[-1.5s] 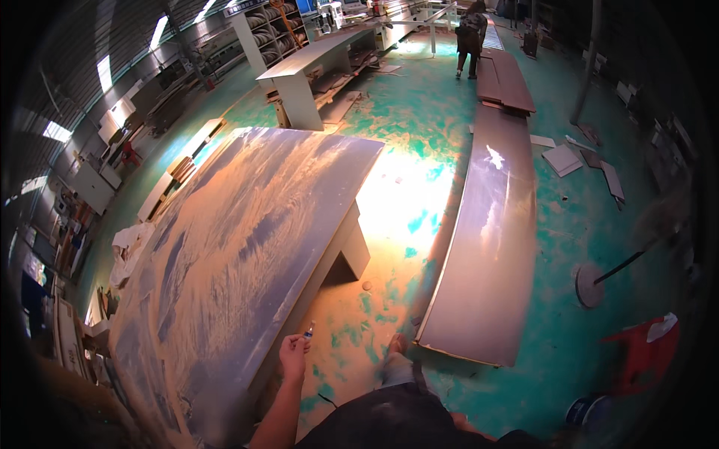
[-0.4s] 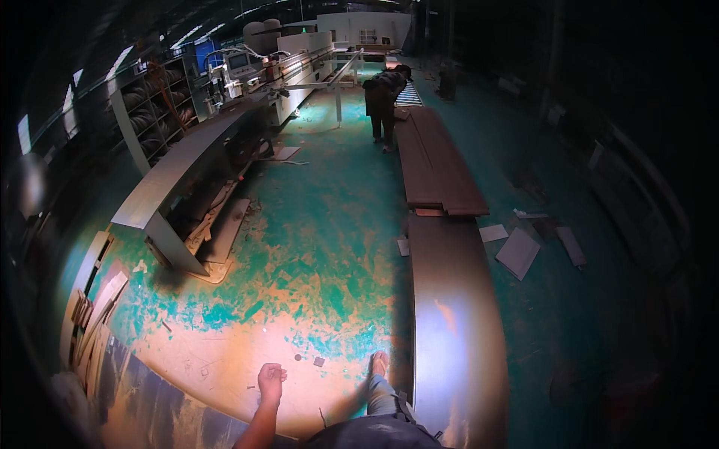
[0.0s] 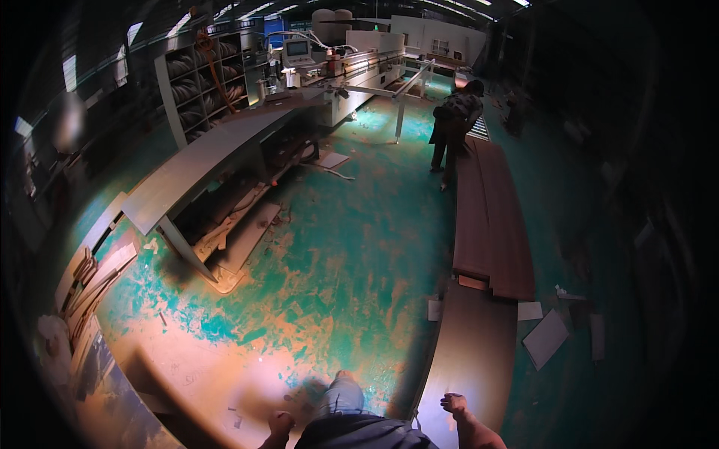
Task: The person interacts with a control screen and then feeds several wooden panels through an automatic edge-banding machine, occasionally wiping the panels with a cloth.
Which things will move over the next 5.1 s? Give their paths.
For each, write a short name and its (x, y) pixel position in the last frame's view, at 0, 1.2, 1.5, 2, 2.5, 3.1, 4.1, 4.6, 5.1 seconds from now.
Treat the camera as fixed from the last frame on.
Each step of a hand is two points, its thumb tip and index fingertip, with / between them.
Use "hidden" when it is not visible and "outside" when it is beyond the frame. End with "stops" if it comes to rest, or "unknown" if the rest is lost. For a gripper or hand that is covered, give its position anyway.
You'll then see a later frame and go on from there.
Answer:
large brown wooden panel: hidden (377, 144) (377, 144) (377, 144) (377, 144) (281, 112) (321, 87) (336, 100) (328, 102)
left hand: (291, 413)/(291, 414) (326, 218)/(324, 219) (329, 198)/(327, 200) (323, 137)/(324, 140) (300, 115)/(300, 119) (285, 110)/(284, 116) (323, 84)/(318, 87) (334, 92)/(331, 97) (323, 96)/(323, 102)
right hand: (444, 393)/(440, 395) (417, 202)/(414, 206) (405, 191)/(404, 194) (389, 165)/(389, 169) (370, 144)/(370, 148) (359, 136)/(361, 140) (356, 91)/(351, 97) (359, 88)/(353, 93) (349, 91)/(345, 97)

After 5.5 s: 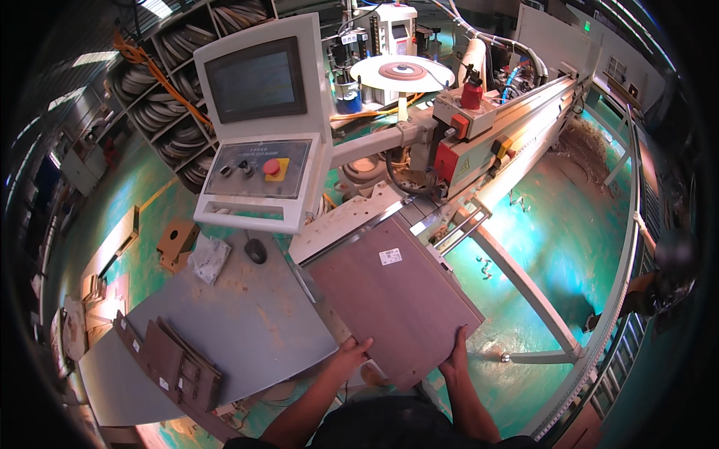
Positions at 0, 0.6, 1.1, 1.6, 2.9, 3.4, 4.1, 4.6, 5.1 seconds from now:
large brown wooden panel: (394, 299) (434, 301) (373, 304) (371, 278) (441, 223) stops
small brown wooden panel: (162, 351) (162, 351) (162, 351) (162, 351) (162, 351) (170, 355) (175, 336) (330, 340) (345, 331)
left hand: (369, 337)/(372, 330) (373, 324)/(374, 315) (361, 346)/(341, 312) (352, 359)/(335, 323) (411, 282)/(393, 255) (180, 374)/(174, 383) (176, 366)/(181, 360) (313, 391)/(316, 377) (312, 363)/(309, 346)
right hand: (466, 325)/(446, 319) (492, 306)/(474, 296) (436, 308)/(416, 302) (413, 291)/(395, 291) (490, 223)/(485, 223) (484, 286)/(491, 286) (405, 301)/(400, 299) (339, 306)/(313, 305) (372, 310)/(356, 305)

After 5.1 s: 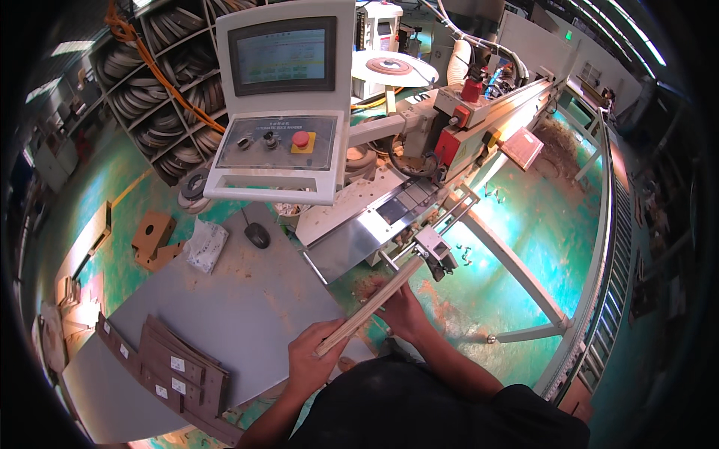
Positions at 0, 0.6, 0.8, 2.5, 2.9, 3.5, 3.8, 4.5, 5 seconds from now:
small brown wooden panel: (368, 308) (380, 245) (375, 237) (467, 186) hidden hidden hidden hidden hidden
narrow brown wooden strip: (176, 359) (176, 359) (176, 359) (176, 359) (171, 361) (254, 309) (327, 292) (375, 218) (377, 212)
left hand: (347, 339)/(342, 322) (355, 289)/(350, 291) (355, 273)/(366, 290) (263, 300)/(261, 304) (204, 366)/(181, 373) (243, 345)/(260, 329) (297, 314)/(315, 312) (297, 317)/(302, 320) (292, 316)/(298, 318)
right hand: (394, 284)/(376, 281) (397, 252)/(394, 252) (391, 248)/(389, 250) (468, 224)/(471, 224) (442, 237)/(442, 235) (360, 277)/(355, 280) (342, 282)/(336, 285) (356, 245)/(382, 229) (345, 243)/(370, 222)

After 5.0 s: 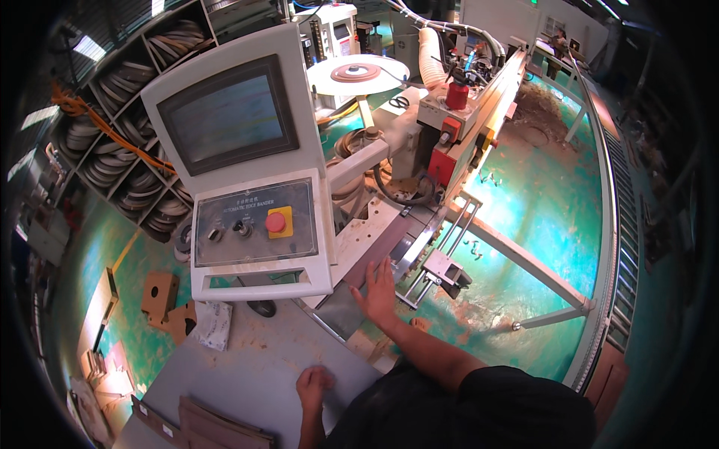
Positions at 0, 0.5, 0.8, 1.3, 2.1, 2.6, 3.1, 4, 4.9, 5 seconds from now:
narrow brown wooden strip: (377, 250) (392, 235) (401, 226) hidden hidden hidden hidden hidden hidden hidden
narrow brown wooden strip: outside outside outside outside (247, 400) (365, 319) (373, 278) (363, 270) (381, 245) (382, 245)
left hand: (317, 370)/(323, 370) (310, 369)/(318, 372) (310, 368)/(318, 371) (281, 396)/(280, 394) (257, 425)/(265, 412) (325, 355)/(334, 356) (317, 365)/(324, 364) (312, 367)/(319, 366) stops
right hand: (352, 289)/(373, 262) (369, 273)/(388, 247) (392, 247)/(409, 225) (411, 253)/(416, 240) (388, 306)/(384, 294) (372, 311)/(368, 312) (373, 294)/(390, 272) (345, 313)/(357, 284) unknown

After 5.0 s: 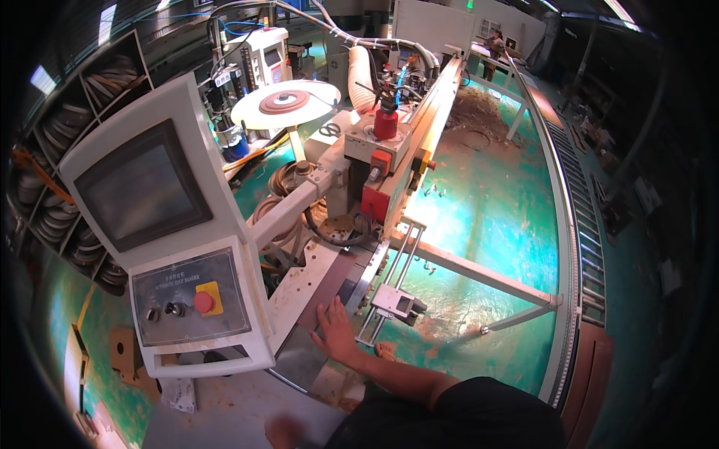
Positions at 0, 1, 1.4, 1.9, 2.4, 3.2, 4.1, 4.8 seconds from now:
oblong grooved brown panel: outside outside outside outside outside (326, 330) (328, 318) (348, 288)
left hand: (282, 419)/(288, 416) (284, 422)/(287, 419) outside outside outside (289, 428)/(294, 426) (295, 429)/(301, 429) (295, 435)/(303, 436)
right hand: (312, 332)/(321, 305) (356, 271)/(359, 252) (337, 320)/(333, 311) (326, 352)/(318, 345) (298, 414)/(292, 411) (350, 325)/(347, 328) (338, 338)/(346, 355) (365, 294)/(372, 311)

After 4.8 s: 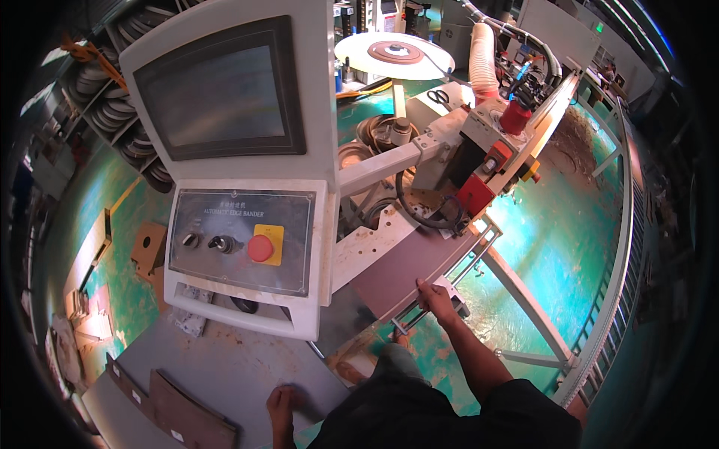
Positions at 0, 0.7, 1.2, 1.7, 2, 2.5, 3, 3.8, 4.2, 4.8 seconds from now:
oblong grooved brown panel: (409, 267) (487, 264) hidden hidden hidden hidden hidden hidden hidden hidden
oblong grooved brown panel: (191, 413) (183, 405) (190, 406) (186, 409) (161, 437) (285, 383) (365, 348) (358, 304) (364, 297) (424, 264)
left hand: (287, 388)/(294, 391) (212, 411)/(198, 428) (230, 404)/(207, 423) (235, 423)/(203, 419) outside (229, 415)/(244, 402) (341, 406)/(333, 384) (322, 397)/(320, 390) (335, 384)/(335, 377) (353, 369)/(352, 362)
right hand: (423, 281)/(421, 299) (472, 246)/(471, 238) (454, 286)/(455, 279) (448, 293)/(450, 294) (442, 312)/(440, 314) (345, 372)/(333, 368) (413, 338)/(401, 330) (377, 318)/(373, 320) (373, 321)/(369, 325) (433, 269)/(426, 280)

